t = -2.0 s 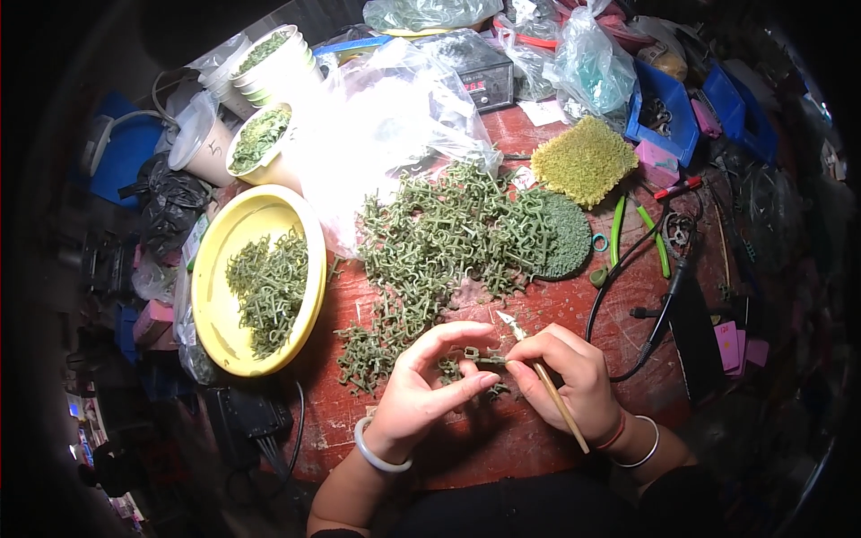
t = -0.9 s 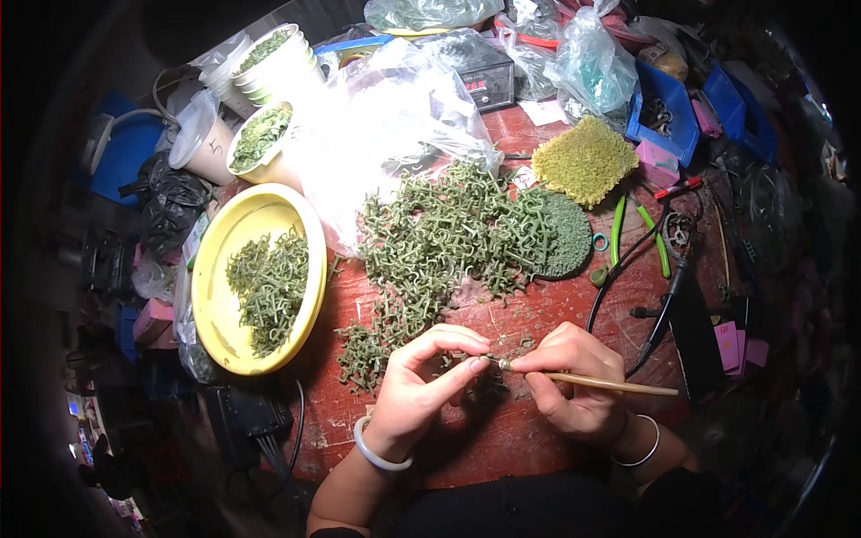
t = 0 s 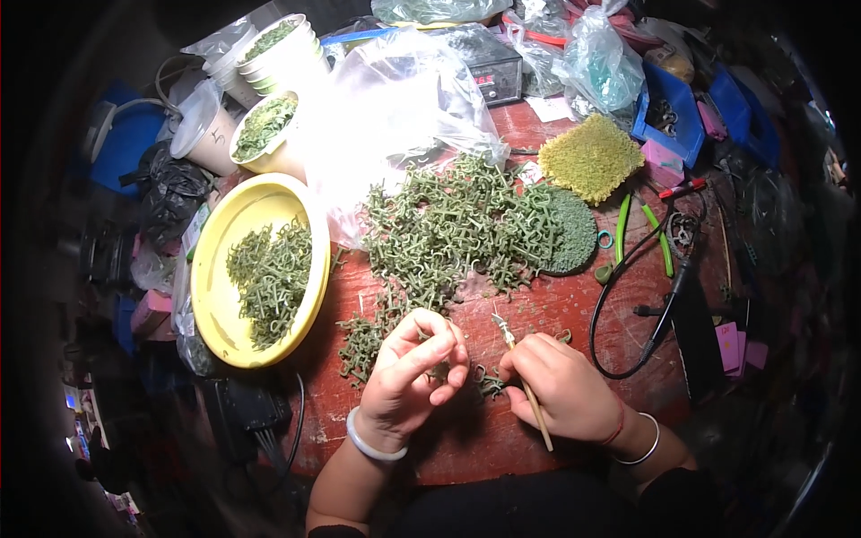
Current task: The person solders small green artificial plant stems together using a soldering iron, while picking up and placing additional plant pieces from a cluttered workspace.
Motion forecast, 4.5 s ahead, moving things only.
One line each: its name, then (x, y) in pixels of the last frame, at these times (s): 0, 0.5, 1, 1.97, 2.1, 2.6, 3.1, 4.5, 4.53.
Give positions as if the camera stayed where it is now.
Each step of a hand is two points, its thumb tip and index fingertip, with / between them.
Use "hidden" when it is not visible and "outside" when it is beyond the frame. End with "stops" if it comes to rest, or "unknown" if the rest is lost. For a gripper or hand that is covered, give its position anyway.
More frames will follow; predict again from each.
craft knife with wooden handle: (526, 383) (548, 370) (552, 371) (576, 394) (576, 397) (572, 398) stops
left hand: (439, 337)/(439, 338) (485, 358)/(480, 338) (489, 369)/(487, 348) (477, 362)/(478, 345) stops
right hand: (516, 386)/(512, 372) (531, 371)/(533, 360) (522, 371)/(532, 357) (519, 378)/(519, 358) (520, 381)/(518, 361) (518, 382)/(518, 360) stops

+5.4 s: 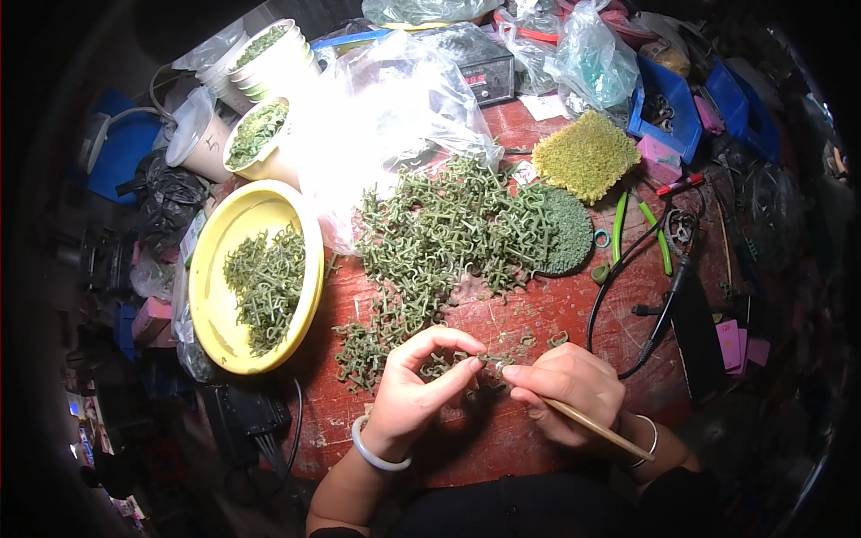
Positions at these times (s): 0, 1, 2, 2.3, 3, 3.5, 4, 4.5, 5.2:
craft knife with wooden handle: (568, 410) (573, 405) (577, 406) (576, 406) (569, 405) (584, 405) (582, 399) (577, 403) (536, 393)
right hand: (513, 391)/(513, 371) (517, 386)/(517, 369) (517, 388)/(519, 369) (517, 387)/(519, 368) (517, 385)/(520, 368) (517, 394)/(517, 375) (516, 391)/(516, 373) (516, 389)/(517, 371) (511, 371)/(511, 350)

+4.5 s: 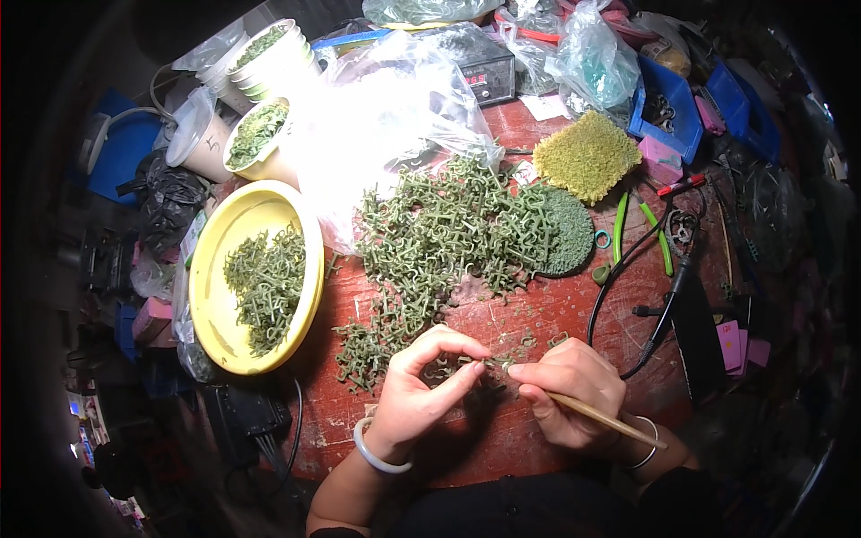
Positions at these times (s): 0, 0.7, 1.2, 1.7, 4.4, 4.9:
craft knife with wooden handle: (577, 405) (536, 394) (552, 385) (558, 391) (592, 358) (592, 361)
left hand: (479, 368)/(482, 354) (478, 367)/(480, 349) (488, 375)/(489, 336) (486, 372)/(487, 355) stops
right hand: (516, 390)/(517, 372) (512, 372)/(511, 351) (513, 364)/(518, 355) (521, 380)/(521, 347) (528, 372)/(524, 361) (529, 372)/(528, 360)

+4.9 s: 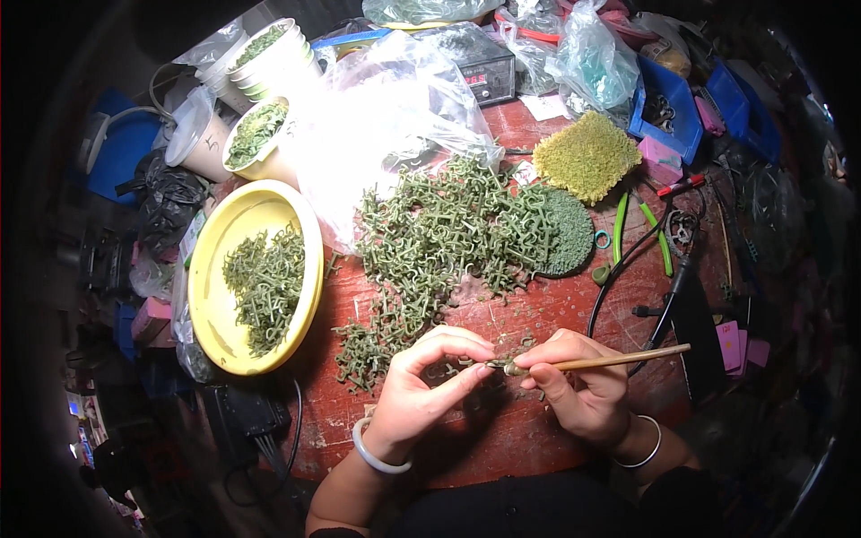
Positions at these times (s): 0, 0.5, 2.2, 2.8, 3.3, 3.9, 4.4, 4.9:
craft knife with wooden handle: (592, 362) hidden hidden (591, 371) (582, 400) (579, 405) (592, 379) (588, 388)

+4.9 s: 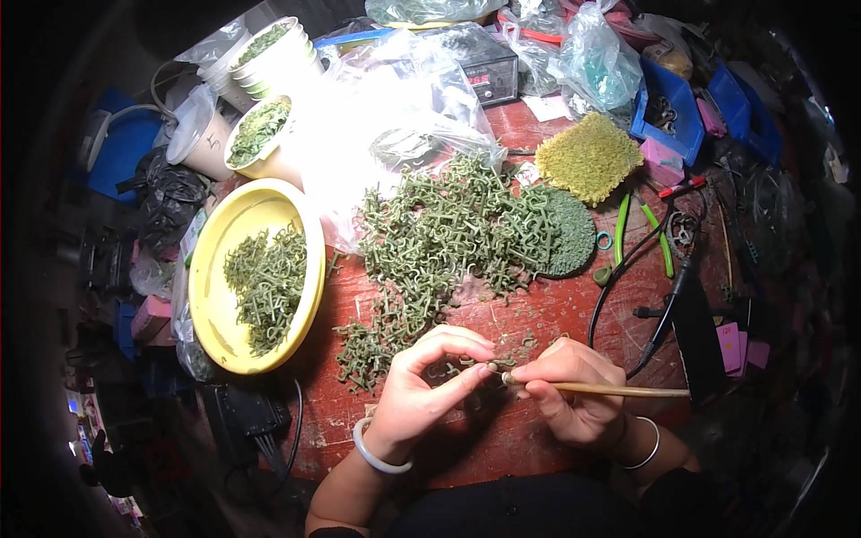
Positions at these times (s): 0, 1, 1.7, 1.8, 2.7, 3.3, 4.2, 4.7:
craft knife with wooden handle: (589, 389) (591, 380) (540, 390) (543, 386) (555, 376) (597, 387) (552, 390) (551, 384)
right hand: (527, 383)/(522, 374) (525, 375)/(527, 366) (512, 373)/(516, 358) (513, 371)/(518, 358) (514, 362)/(516, 353) (529, 384)/(521, 369) (513, 366)/(516, 354) (508, 368)/(510, 352)

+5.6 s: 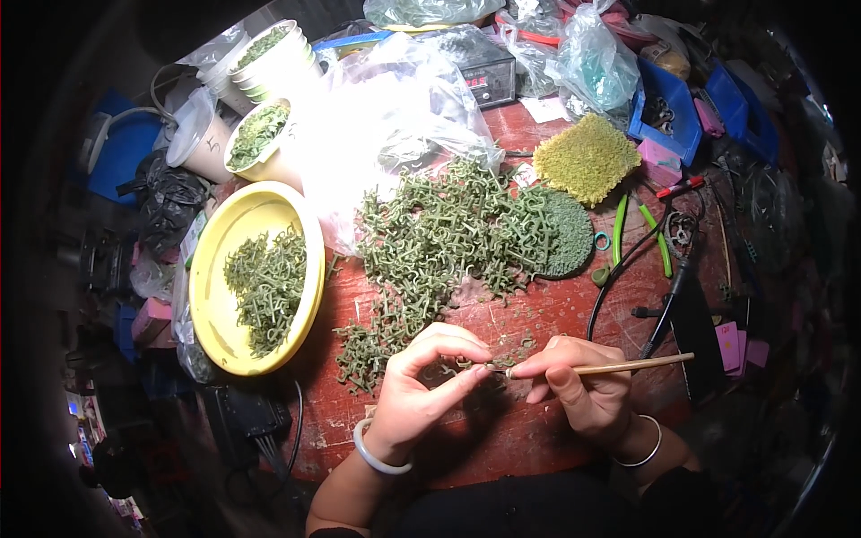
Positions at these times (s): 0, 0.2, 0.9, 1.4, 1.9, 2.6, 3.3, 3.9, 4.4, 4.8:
craft knife with wooden handle: (593, 369) (592, 366) (592, 376) (592, 384) (593, 381) (591, 382) (593, 390) (529, 380) (544, 376) (551, 376)
left hand: (481, 374)/(482, 360) (481, 374)/(483, 361) (478, 374)/(482, 361) (479, 375)/(482, 362) (480, 374)/(482, 360) (479, 374)/(482, 362) (479, 372)/(480, 358) (450, 352)/(444, 345) (486, 374)/(481, 354) (485, 373)/(484, 354)

